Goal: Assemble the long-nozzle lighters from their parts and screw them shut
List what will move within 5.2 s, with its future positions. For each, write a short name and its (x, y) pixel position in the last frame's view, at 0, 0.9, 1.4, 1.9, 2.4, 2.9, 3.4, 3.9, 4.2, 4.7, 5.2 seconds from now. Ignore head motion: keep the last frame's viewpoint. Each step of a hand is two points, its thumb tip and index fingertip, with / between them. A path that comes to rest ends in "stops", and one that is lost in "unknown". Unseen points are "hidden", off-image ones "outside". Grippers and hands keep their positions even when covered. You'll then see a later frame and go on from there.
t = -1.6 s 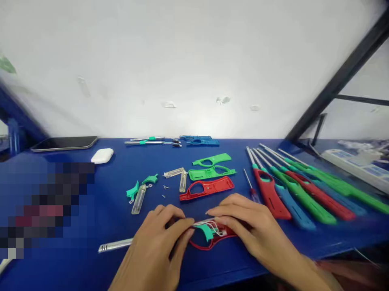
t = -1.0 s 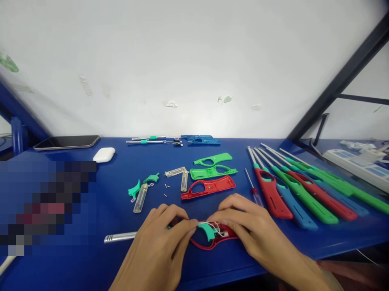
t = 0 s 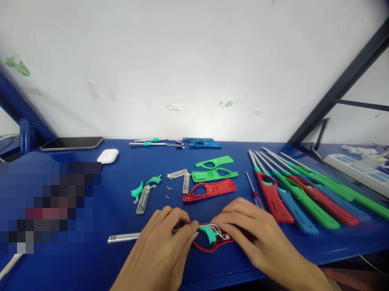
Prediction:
red lighter body with metal nozzle: (199, 235) (191, 233) stops
clear gas cartridge: (177, 174) (177, 174) (177, 174) (171, 164) (171, 178) (180, 179) (185, 173) (192, 167) (191, 167) (193, 166) (189, 164)
left hand: (185, 227)/(200, 225) (137, 186)/(145, 188) (142, 197)/(135, 205) (117, 197)/(120, 204) (130, 199)/(132, 207) (126, 201)/(129, 210) (162, 174)/(167, 178) (168, 163)/(180, 168) (170, 168)/(179, 170) (164, 165)/(164, 174) (168, 162)/(148, 185)
right hand: (224, 222)/(212, 226) (227, 192)/(218, 187) (177, 176)/(176, 172) (174, 165)/(170, 165) (169, 182)/(169, 181) (177, 182)/(178, 183) (184, 177)/(181, 176) (190, 175)/(186, 172) (191, 173)/(186, 172) (191, 171)/(186, 172) (196, 163)/(184, 168)

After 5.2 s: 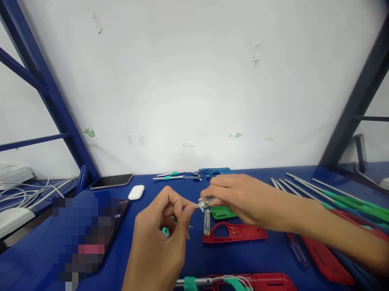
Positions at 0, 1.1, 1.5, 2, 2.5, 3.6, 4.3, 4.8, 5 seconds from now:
red lighter body with metal nozzle: (219, 283) (219, 283) (219, 283) (219, 283) (219, 283) outside outside stops
clear gas cartridge: (208, 201) (206, 202) (209, 208) (216, 214) (221, 215) outside (273, 258) (267, 266) (268, 270)
left hand: (190, 202)/(176, 226) (188, 203)/(189, 217) (197, 209)/(211, 204) (194, 220)/(219, 216) (202, 209)/(218, 211) (219, 284)/outside (223, 280)/(245, 281) (218, 278)/(244, 272) (220, 279)/(243, 272)
right hand: (214, 201)/(204, 205) (217, 201)/(206, 211) (218, 207)/(228, 220) (212, 213)/(218, 241) (221, 236)/(225, 240) (263, 273)/(247, 282) (266, 269)/(259, 251) (262, 269)/(255, 270) (262, 273)/(255, 273)

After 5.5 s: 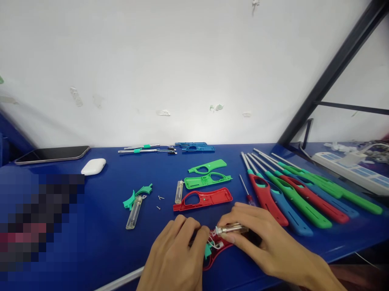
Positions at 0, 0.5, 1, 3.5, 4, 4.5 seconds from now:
red lighter body with metal nozzle: (208, 252) (210, 254) (211, 254) (203, 243) (199, 245) (195, 247)
red lighter cover half: (203, 199) (203, 199) (203, 199) (203, 199) (201, 197) (222, 216)
clear gas cartridge: (231, 229) (232, 233) (228, 233) (230, 237) (234, 236) (234, 236)
left hand: (188, 243)/(208, 235) (192, 245)/(208, 242) (189, 247)/(211, 237) (207, 250)/(216, 238) unknown
right hand: (224, 236)/(218, 234) (223, 240)/(217, 237) (222, 237)/(216, 238) (233, 239)/(215, 232) (219, 204)/(206, 195) (243, 209)/(227, 204)

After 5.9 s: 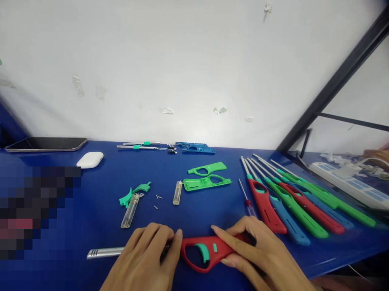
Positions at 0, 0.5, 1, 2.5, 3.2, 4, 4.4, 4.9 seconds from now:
red lighter body with metal nozzle: (188, 251) (188, 254) (197, 241) (207, 261) (196, 253) (186, 248) (222, 249) (222, 249)
red lighter cover half: (216, 250) (220, 255) (229, 244) (243, 262) (226, 247) hidden hidden hidden
screwdriver with clear purple handle: (247, 201) (247, 201) (247, 201) (247, 201) (247, 201) (247, 201) (247, 201) (261, 199)
right hand: (226, 256)/(211, 229) (227, 260)/(223, 229) (235, 249)/(234, 250) (245, 258)/(234, 250) (243, 255)/(229, 229) (239, 232)/(230, 231) (245, 199)/(242, 185) (266, 198)/(250, 197)

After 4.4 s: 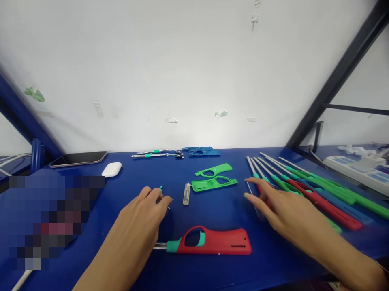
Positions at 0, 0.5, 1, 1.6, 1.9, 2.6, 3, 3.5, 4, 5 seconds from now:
screwdriver with clear purple handle: (253, 196) (262, 196) (335, 206) (293, 188) (290, 187) (288, 185) (289, 186) (290, 185) (289, 196) (270, 212)
small screw: (169, 209) hidden hidden (237, 208) (238, 207) (238, 208) (239, 210) (240, 212) (242, 215) hidden
left hand: (154, 206)/(167, 208) (159, 202)/(167, 209) (213, 194)/(226, 198) (225, 205)/(243, 210) (224, 206)/(243, 208) (228, 210)/(244, 206) (226, 209)/(248, 209) (225, 207)/(250, 209) (229, 215)/(250, 198) (232, 230)/(250, 243)
right hand: (249, 197)/(247, 183) (266, 194)/(253, 194) (322, 186)/(305, 207) (284, 172)/(295, 167) (278, 171)/(288, 167) (279, 171)/(285, 170) (278, 171)/(284, 168) (280, 172)/(284, 167) (279, 187)/(285, 172) (265, 213)/(252, 206)

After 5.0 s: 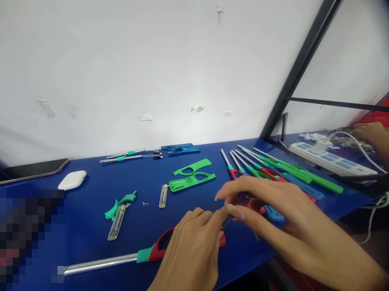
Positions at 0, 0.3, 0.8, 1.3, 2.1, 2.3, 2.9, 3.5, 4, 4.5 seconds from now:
screwdriver with clear purple handle: (234, 209) (235, 206) (235, 204) (233, 207) (223, 204) (221, 196) (224, 201) stops
left hand: (208, 229)/(224, 239) (207, 227)/(228, 223) (208, 227)/(231, 208) (212, 242)/(214, 228) (207, 234)/(213, 220) (208, 235)/(213, 219) (205, 237)/(212, 215) (205, 236)/(212, 215) (208, 235)/(213, 214) (206, 235)/(211, 220)
right hand: (230, 210)/(218, 204) (230, 207)/(217, 198) (229, 203)/(216, 195) (238, 201)/(214, 189) (225, 196)/(207, 196) (222, 187)/(204, 181) (217, 203)/(207, 199) (222, 198)/(207, 192) (223, 198)/(212, 195) (227, 192)/(208, 192)

